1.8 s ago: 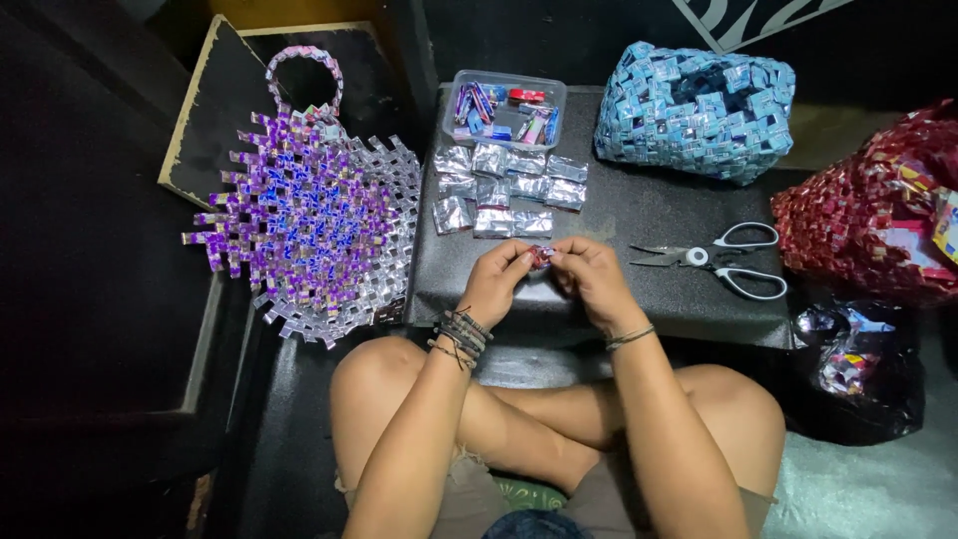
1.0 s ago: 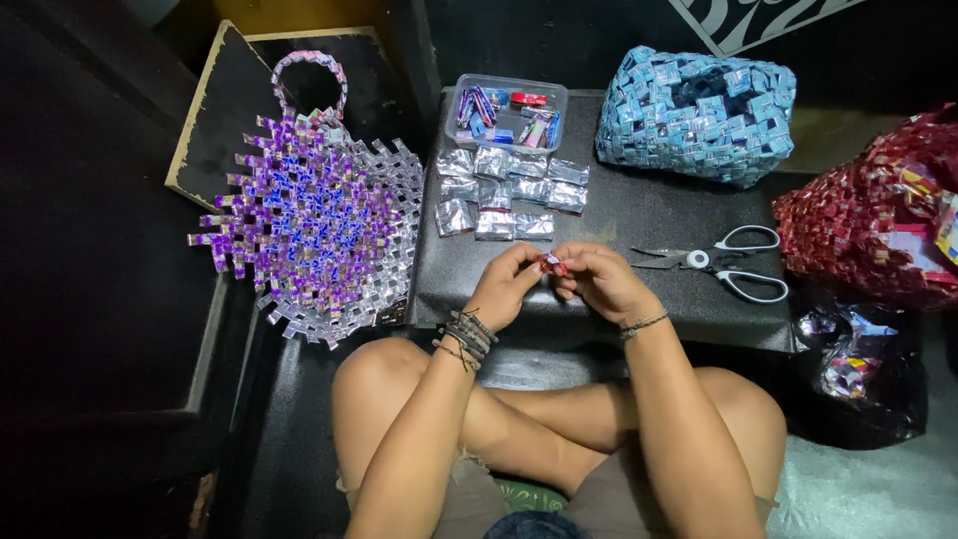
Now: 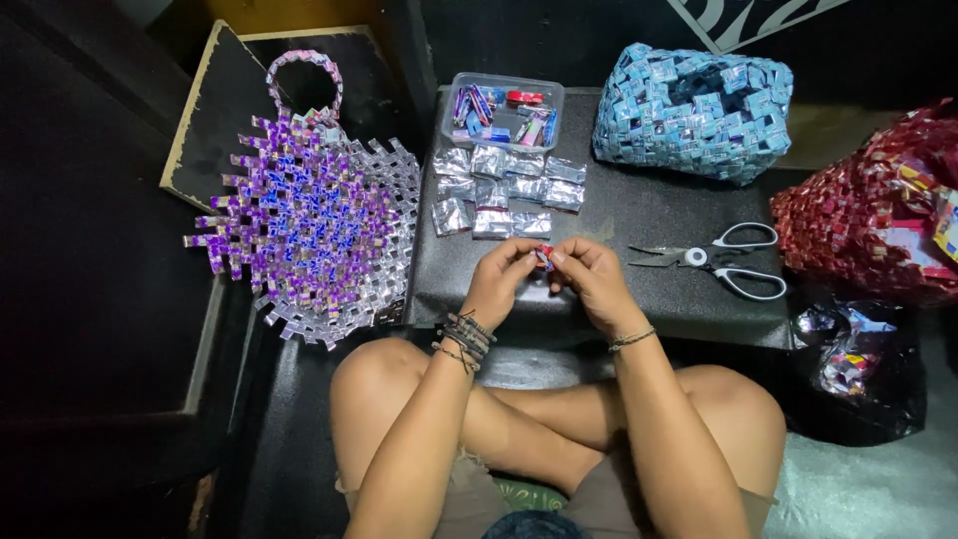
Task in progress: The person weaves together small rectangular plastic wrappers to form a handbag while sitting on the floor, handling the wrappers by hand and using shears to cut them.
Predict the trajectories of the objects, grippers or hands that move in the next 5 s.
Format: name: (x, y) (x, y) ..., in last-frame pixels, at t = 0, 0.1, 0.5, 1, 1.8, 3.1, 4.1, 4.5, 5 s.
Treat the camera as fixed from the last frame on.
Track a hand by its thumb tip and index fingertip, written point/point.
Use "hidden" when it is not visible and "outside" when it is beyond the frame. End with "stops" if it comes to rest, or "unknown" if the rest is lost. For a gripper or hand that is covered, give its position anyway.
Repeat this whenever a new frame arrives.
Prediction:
left hand: (536, 258)/(545, 248) (542, 264)/(546, 257) (528, 260)/(538, 250) (520, 259)/(527, 248) (529, 262)/(536, 254) (534, 256)/(532, 258) stops
right hand: (555, 254)/(553, 258) (556, 253)/(556, 255) (536, 265)/(541, 261) (546, 255)/(537, 255) (555, 261)/(551, 268) (540, 263)/(541, 266) (540, 272)/(543, 268) (539, 267)/(541, 276) (538, 275)/(537, 272)

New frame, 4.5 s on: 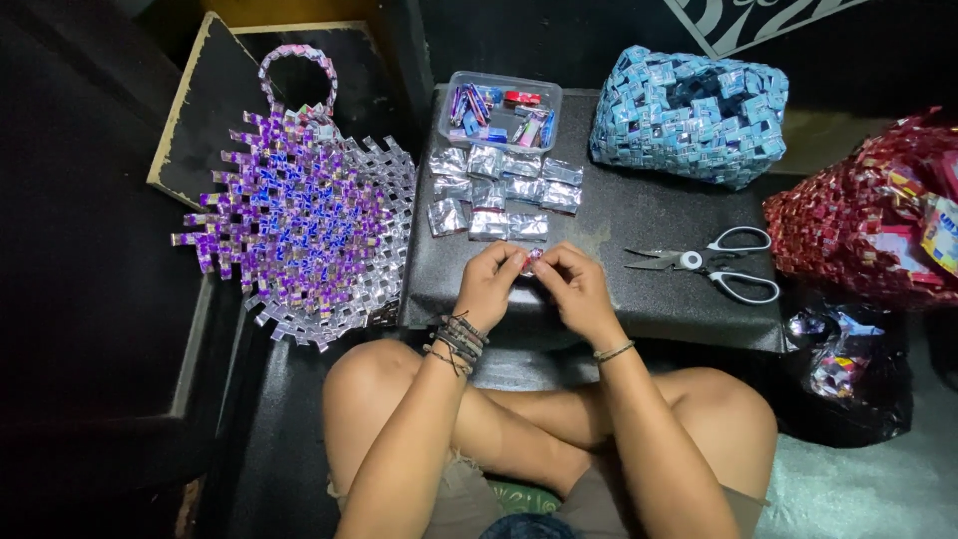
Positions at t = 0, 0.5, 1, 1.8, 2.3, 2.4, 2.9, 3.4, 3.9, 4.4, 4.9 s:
left hand: (521, 256)/(528, 265) (523, 260)/(525, 263) (517, 260)/(525, 264) (527, 265)/(532, 273) (544, 274)/(536, 273) (546, 277)/(538, 277) (527, 264)/(528, 275) stops
right hand: (533, 267)/(535, 275) (533, 274)/(532, 271) (535, 272)/(538, 272) (542, 261)/(545, 271) (555, 244)/(553, 268) (555, 246)/(553, 269) (536, 272)/(535, 269) (542, 266)/(542, 269) (548, 261)/(547, 262) (540, 270)/(540, 272) (539, 266)/(542, 264)

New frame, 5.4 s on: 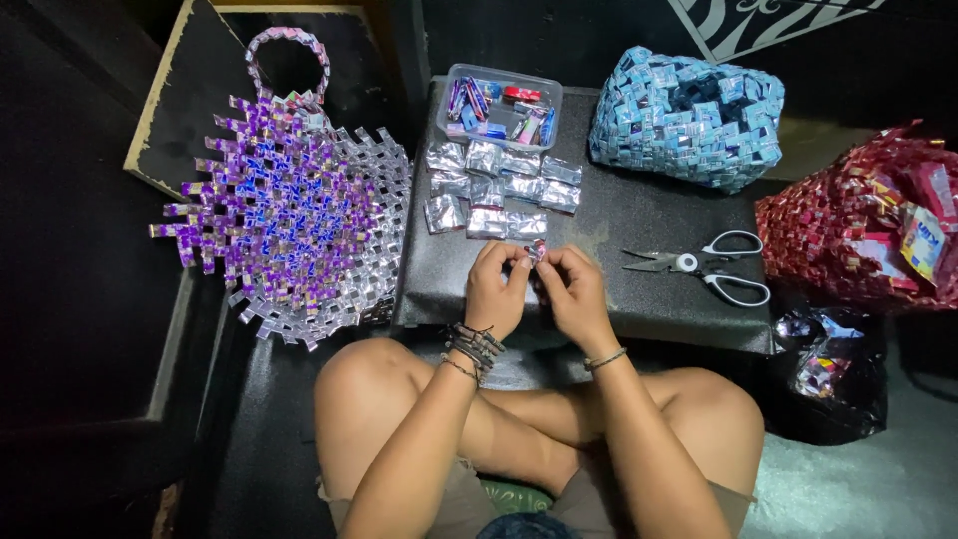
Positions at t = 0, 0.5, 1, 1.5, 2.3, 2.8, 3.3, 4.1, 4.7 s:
right hand: (538, 265)/(535, 269) (537, 266)/(537, 273) (538, 263)/(536, 267) (540, 272)/(538, 268) (550, 259)/(552, 258) (544, 259)/(546, 259) (550, 258)/(542, 268) stops

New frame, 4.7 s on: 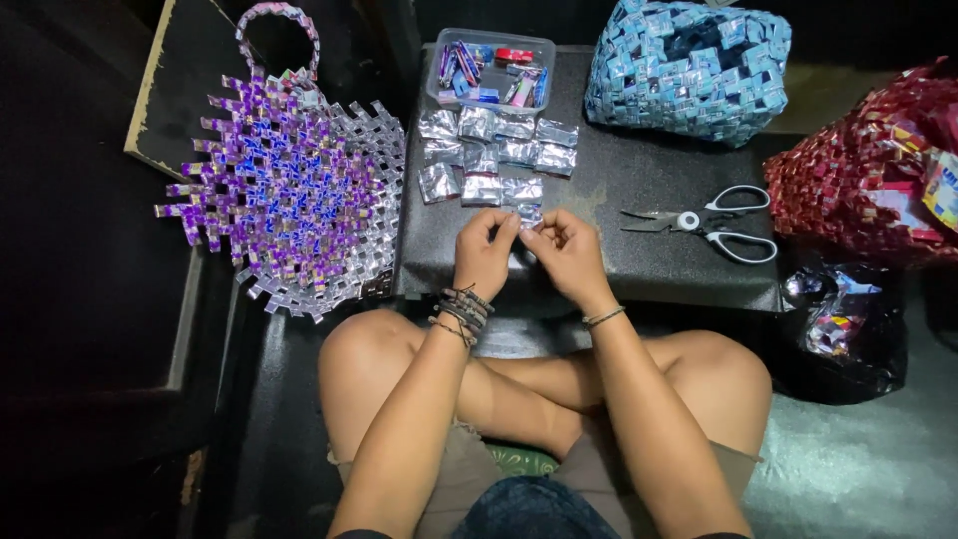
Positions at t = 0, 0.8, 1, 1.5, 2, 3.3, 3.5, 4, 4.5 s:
right hand: (523, 232)/(533, 231) (524, 220)/(535, 238) (535, 222)/(535, 232) (523, 234)/(531, 229) (559, 209)/(549, 226) (542, 225)/(538, 232) (524, 233)/(526, 234) (532, 221)/(544, 223) (545, 227)/(537, 226)

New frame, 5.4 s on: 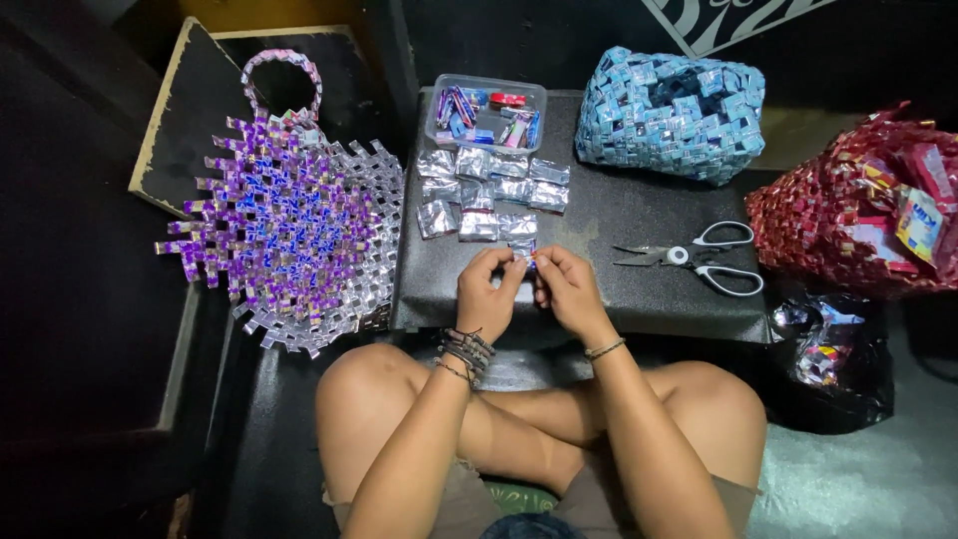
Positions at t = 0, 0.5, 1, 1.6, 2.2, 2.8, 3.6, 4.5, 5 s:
right hand: (543, 256)/(529, 262) (534, 259)/(535, 252) (532, 261)/(531, 257) (540, 253)/(533, 262) (546, 268)/(537, 271) (538, 267)/(529, 273) (545, 262)/(539, 267) (524, 271)/(534, 271) (533, 262)/(543, 281)

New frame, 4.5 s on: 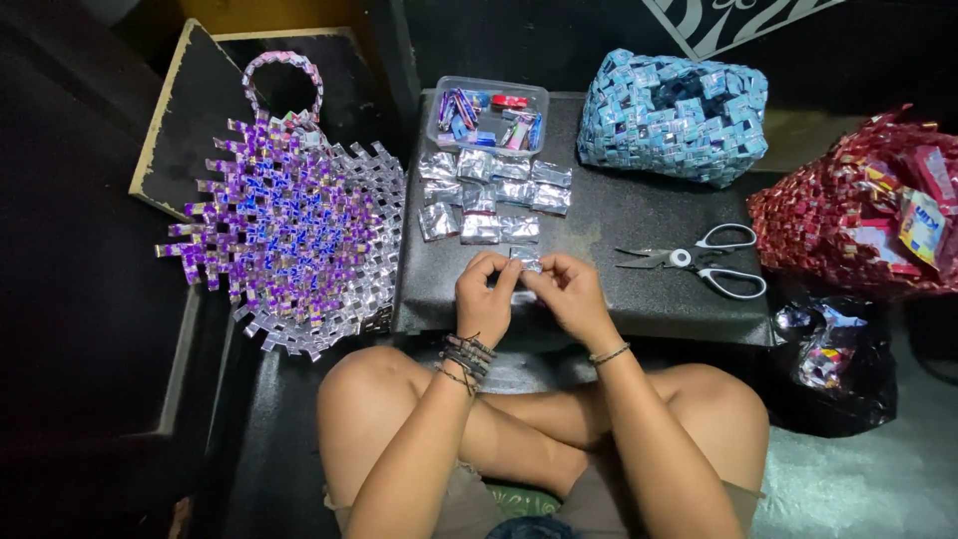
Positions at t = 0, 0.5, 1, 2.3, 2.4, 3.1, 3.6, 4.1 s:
small red, blue and silver foil wrapper: (524, 260) (527, 267) (518, 262) (523, 265) (520, 263) (520, 265) (505, 277) (492, 287)
left hand: (516, 261)/(517, 281) (523, 274)/(520, 282) (507, 263)/(508, 277) (512, 266)/(517, 285) (514, 269)/(515, 286) (514, 269)/(514, 290) (502, 289)/(496, 300) (488, 289)/(485, 297)
right hand: (524, 276)/(534, 275) (533, 267)/(543, 286) (531, 281)/(534, 281) (521, 281)/(537, 270) (523, 278)/(535, 268) (536, 274)/(534, 278) (511, 291)/(520, 288) (505, 291)/(507, 302)

